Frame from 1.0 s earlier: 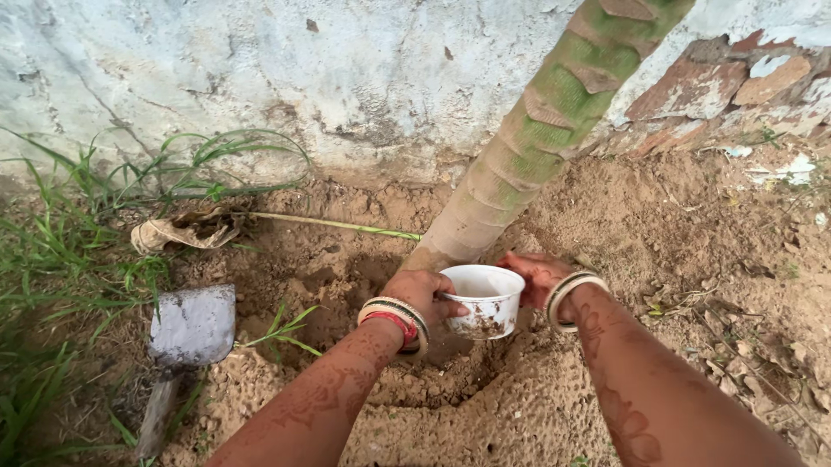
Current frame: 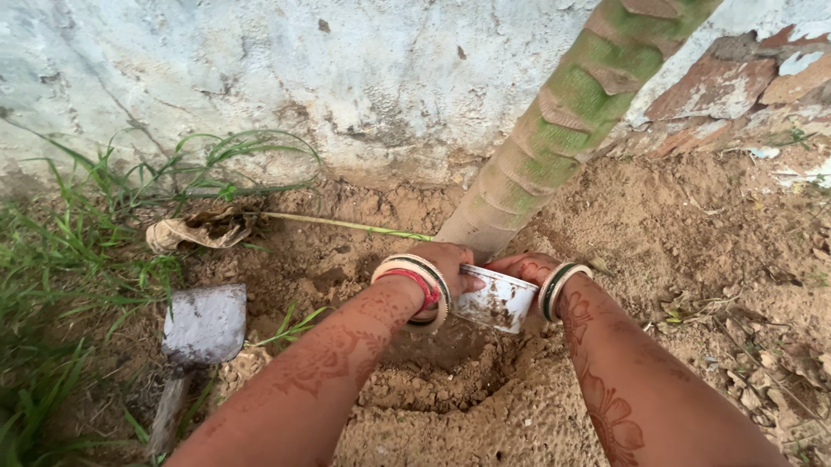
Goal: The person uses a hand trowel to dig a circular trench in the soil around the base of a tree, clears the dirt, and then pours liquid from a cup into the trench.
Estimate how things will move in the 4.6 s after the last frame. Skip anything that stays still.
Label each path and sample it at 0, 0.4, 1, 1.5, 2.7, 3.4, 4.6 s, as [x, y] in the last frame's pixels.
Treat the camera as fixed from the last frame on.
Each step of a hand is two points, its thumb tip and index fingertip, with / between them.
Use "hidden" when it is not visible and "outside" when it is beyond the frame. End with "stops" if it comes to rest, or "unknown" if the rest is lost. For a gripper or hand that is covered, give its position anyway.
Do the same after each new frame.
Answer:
white plastic cup: [493, 298] [442, 279] [389, 227] [382, 229] [505, 281] [514, 264] [328, 268]
left hand: [483, 287]/[466, 273] [425, 266]/[418, 245] [373, 210]/[378, 187] [361, 210]/[369, 184] [491, 264]/[478, 256] [477, 245]/[469, 263] [285, 257]/[293, 270]
right hand: [504, 282]/[486, 287] [456, 282]/[435, 264] [405, 244]/[394, 227] [396, 232]/[387, 217] [519, 239]/[500, 245] [550, 214]/[506, 238] [352, 224]/[342, 244]

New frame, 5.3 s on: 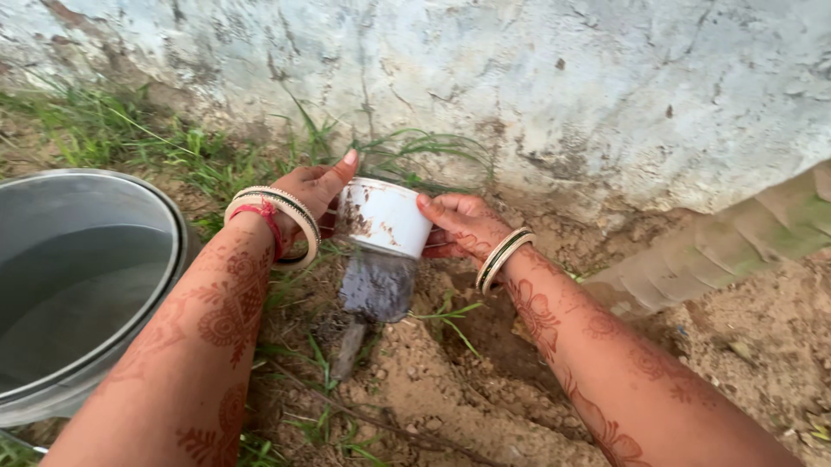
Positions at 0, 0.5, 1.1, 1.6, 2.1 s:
white plastic cup: [386, 217] [256, 196] [108, 221] [101, 264] [122, 286]
left hand: [356, 155]/[327, 180] [205, 146]/[209, 153] [67, 180]/[77, 230] [73, 223]/[84, 270] [97, 223]/[116, 236]
right hand: [422, 197]/[417, 215] [275, 186]/[288, 190] [144, 267]/[127, 242] [143, 288]/[146, 289] [136, 321]/[131, 287]

